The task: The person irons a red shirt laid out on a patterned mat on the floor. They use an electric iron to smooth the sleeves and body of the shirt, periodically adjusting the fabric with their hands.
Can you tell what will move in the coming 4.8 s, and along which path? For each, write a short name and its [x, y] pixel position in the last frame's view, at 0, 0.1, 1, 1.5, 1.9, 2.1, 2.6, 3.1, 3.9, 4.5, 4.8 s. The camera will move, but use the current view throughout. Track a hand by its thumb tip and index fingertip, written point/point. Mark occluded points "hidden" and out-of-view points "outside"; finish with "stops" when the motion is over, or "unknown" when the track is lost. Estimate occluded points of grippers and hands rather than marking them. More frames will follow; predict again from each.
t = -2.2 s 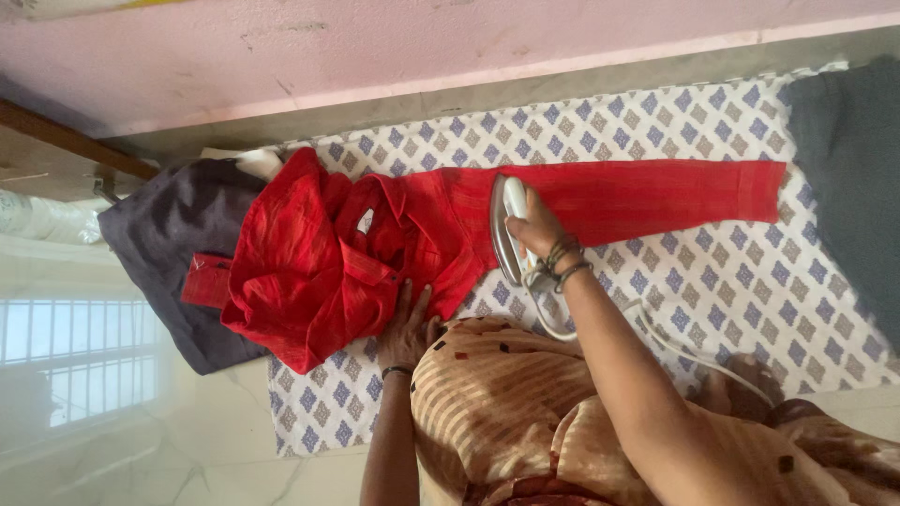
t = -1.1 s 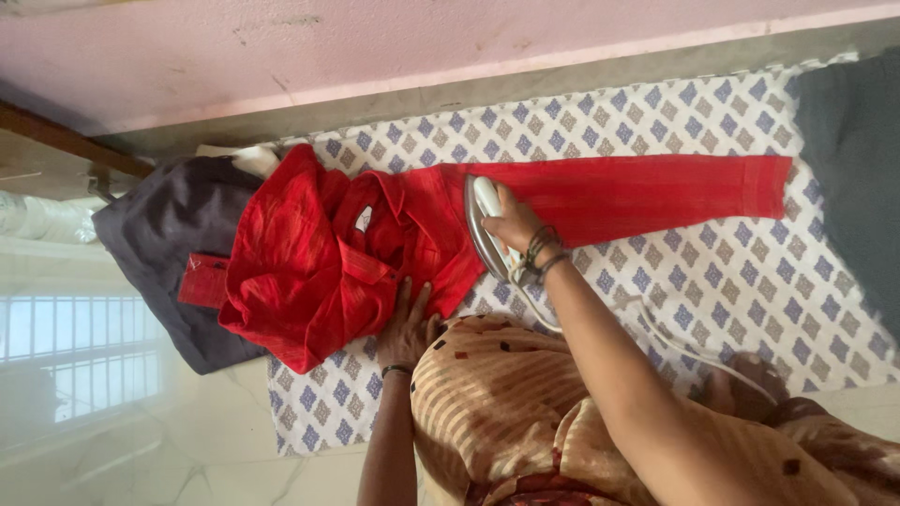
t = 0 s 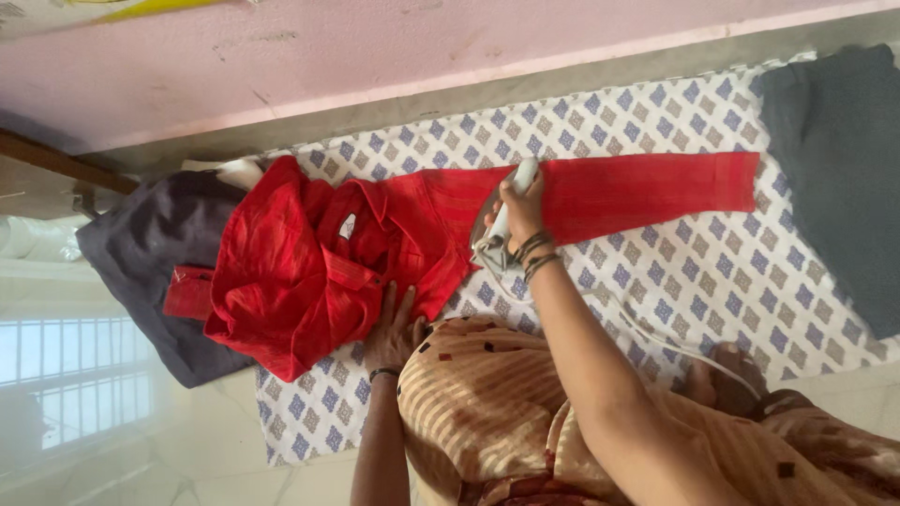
white electric iron: [502, 219] [491, 237] [506, 224] [457, 215] [459, 226] [472, 256] [526, 242] [627, 218] [693, 233] [738, 245] [727, 208]
right hand: [502, 185]/[532, 166] [496, 204]/[523, 184] [493, 206]/[502, 176] [442, 200]/[442, 166] [448, 216]/[446, 182] [460, 246]/[459, 208] [517, 223]/[530, 191] [630, 194]/[642, 176] [701, 212]/[712, 201] [741, 231]/[744, 214] [734, 189]/[736, 182]

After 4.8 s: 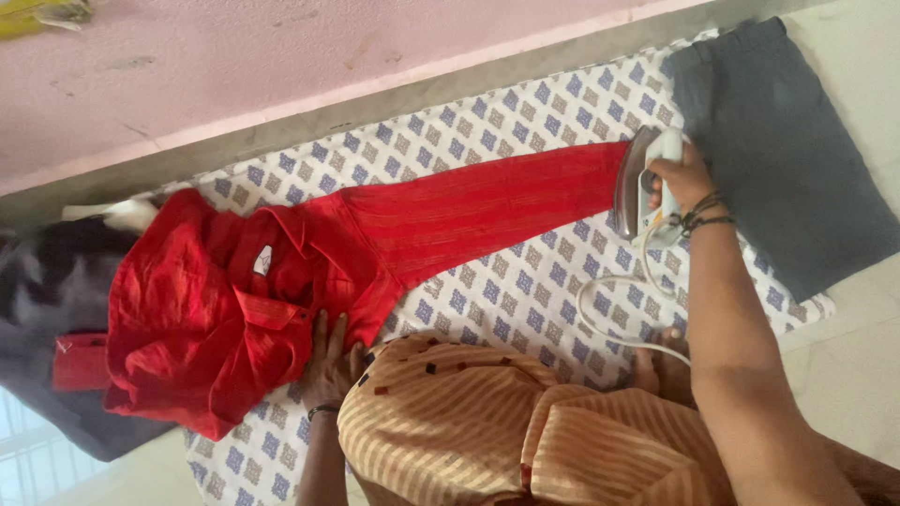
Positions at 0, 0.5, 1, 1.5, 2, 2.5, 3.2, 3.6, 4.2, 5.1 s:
white electric iron: [647, 183] [662, 174] [669, 234] [610, 211] [604, 175] [557, 220] [550, 173] [506, 207] [470, 229] [421, 268]
right hand: [651, 163]/[653, 155] [667, 148]/[668, 146] [676, 205]/[678, 203] [613, 186]/[622, 177] [611, 137]/[623, 135] [553, 196]/[565, 184] [557, 122]/[559, 133] [506, 165]/[515, 167] [462, 198]/[472, 182] [405, 248]/[420, 216]

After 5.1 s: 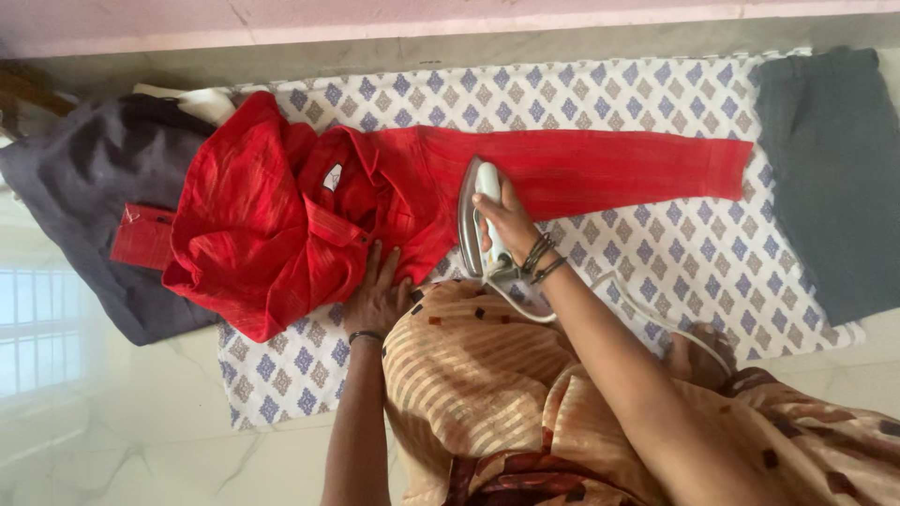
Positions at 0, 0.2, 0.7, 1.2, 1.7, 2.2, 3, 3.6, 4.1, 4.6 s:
white electric iron: [482, 219] [479, 221] [446, 155] [458, 218] [479, 172] [508, 206] [569, 204] [619, 190] [653, 186] [673, 218]
right hand: [476, 194]/[490, 168] [464, 205]/[472, 170] [426, 127]/[432, 102] [444, 200]/[454, 165] [469, 142]/[485, 121] [503, 183]/[522, 155] [578, 174]/[601, 159] [640, 150]/[660, 143] [682, 151]/[694, 151] [686, 191]/[697, 187]

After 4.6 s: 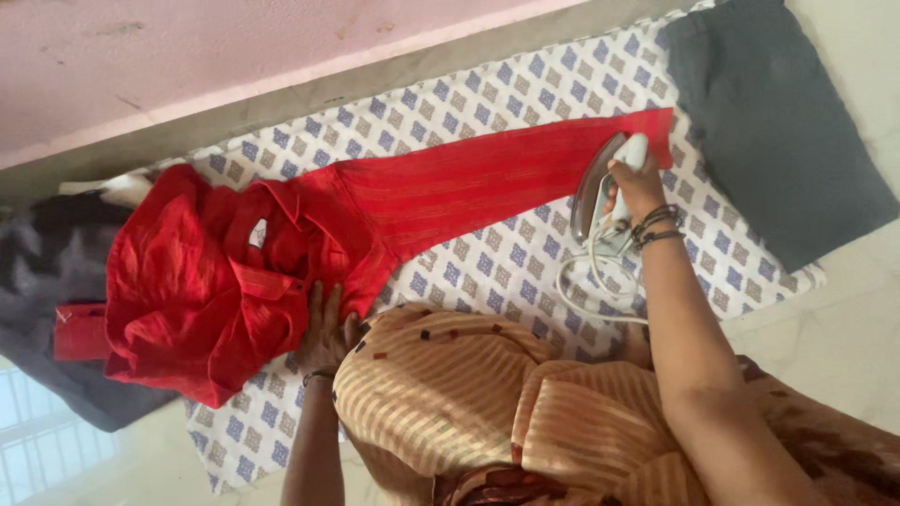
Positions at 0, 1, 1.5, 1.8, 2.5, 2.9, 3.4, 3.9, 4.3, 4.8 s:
white electric iron: [607, 193] [624, 199] [649, 173] [647, 127] [664, 184] [631, 169] [570, 176] [561, 157] [521, 186] [490, 184]
left hand: [355, 315]/[335, 286] [460, 252]/[440, 225] [463, 251]/[445, 232] [458, 244]/[439, 230] [470, 239]/[451, 213] [474, 244]/[456, 217] [476, 247]/[459, 222] [475, 246]/[458, 237] [475, 244]/[457, 241] [473, 244]/[455, 248]
right hand: [611, 164]/[624, 157] [636, 194]/[667, 156] [661, 166]/[686, 132] [658, 110]/[686, 78] [670, 181]/[691, 136] [637, 164]/[657, 122] [573, 178]/[587, 142] [557, 143]/[567, 126] [516, 179]/[524, 149] [483, 184]/[493, 144]

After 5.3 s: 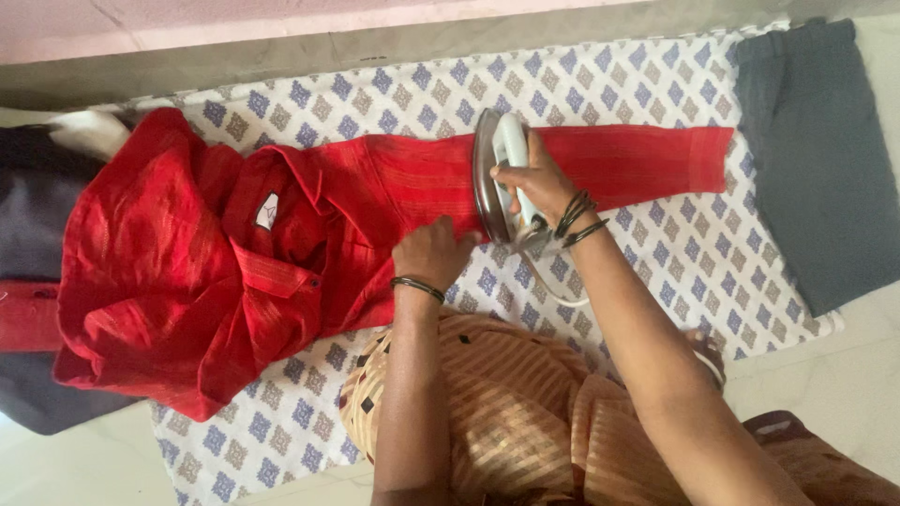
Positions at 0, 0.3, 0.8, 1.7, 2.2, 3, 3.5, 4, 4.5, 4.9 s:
white electric iron: [502, 179] [463, 196] [417, 183] [375, 165] [407, 220] [426, 220] [542, 264] [786, 236] [776, 280] [757, 309]
left hand: [475, 236]/[446, 240] [385, 160]/[369, 133] [309, 194]/[315, 169] [304, 200]/[305, 179] [304, 202]/[307, 179] [317, 194]/[324, 169] [351, 186]/[369, 164] [414, 196]/[428, 185] [425, 208]/[429, 204] [488, 286]/[475, 264]
right hand: [494, 174]/[511, 129] [461, 202]/[467, 153] [424, 193]/[425, 142] [384, 175]/[385, 116] [426, 239]/[421, 185] [430, 227]/[435, 176] [539, 256]/[551, 216] [764, 248]/[798, 242] [749, 281]/[780, 284] [740, 298]/[758, 295]

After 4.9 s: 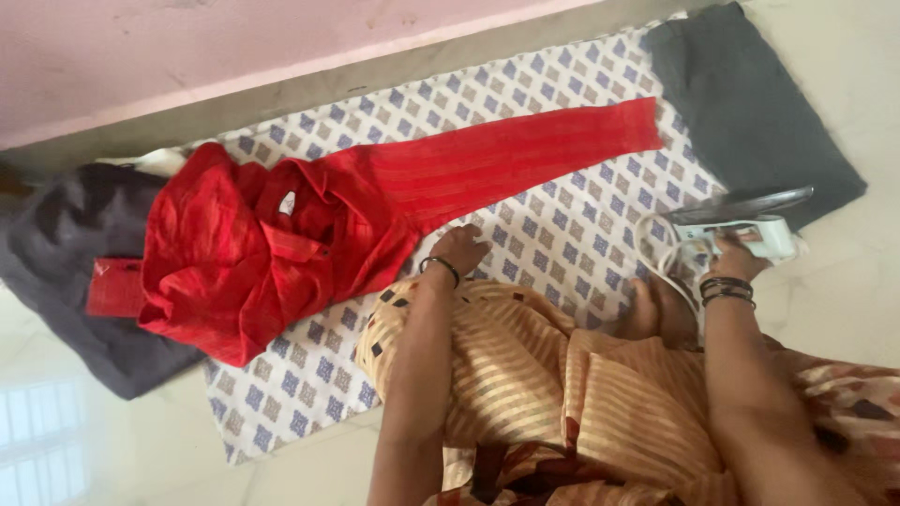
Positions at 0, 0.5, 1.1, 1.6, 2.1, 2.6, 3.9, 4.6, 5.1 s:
white electric iron: [738, 228] [719, 224] [693, 196] stops
red shirt: [321, 229] [321, 229] [321, 229] [321, 229] [306, 220] [346, 203] [283, 288] [287, 277] [316, 234]
left hand: [489, 244]/[479, 232] [438, 218]/[408, 203] [346, 192]/[317, 189] [371, 204]/[342, 198] [348, 186]/[332, 177] [497, 225]/[496, 215] [485, 276]/[485, 263] [402, 328]/[382, 320] [422, 327]/[413, 293]
right hand: [728, 228]/[748, 225] [701, 224]/[735, 231] [488, 288]/[496, 248] [486, 281]/[494, 244] [483, 282]/[490, 242] [484, 267]/[505, 229] [455, 236]/[445, 240] [458, 241]/[441, 223] [523, 146]/[517, 145]

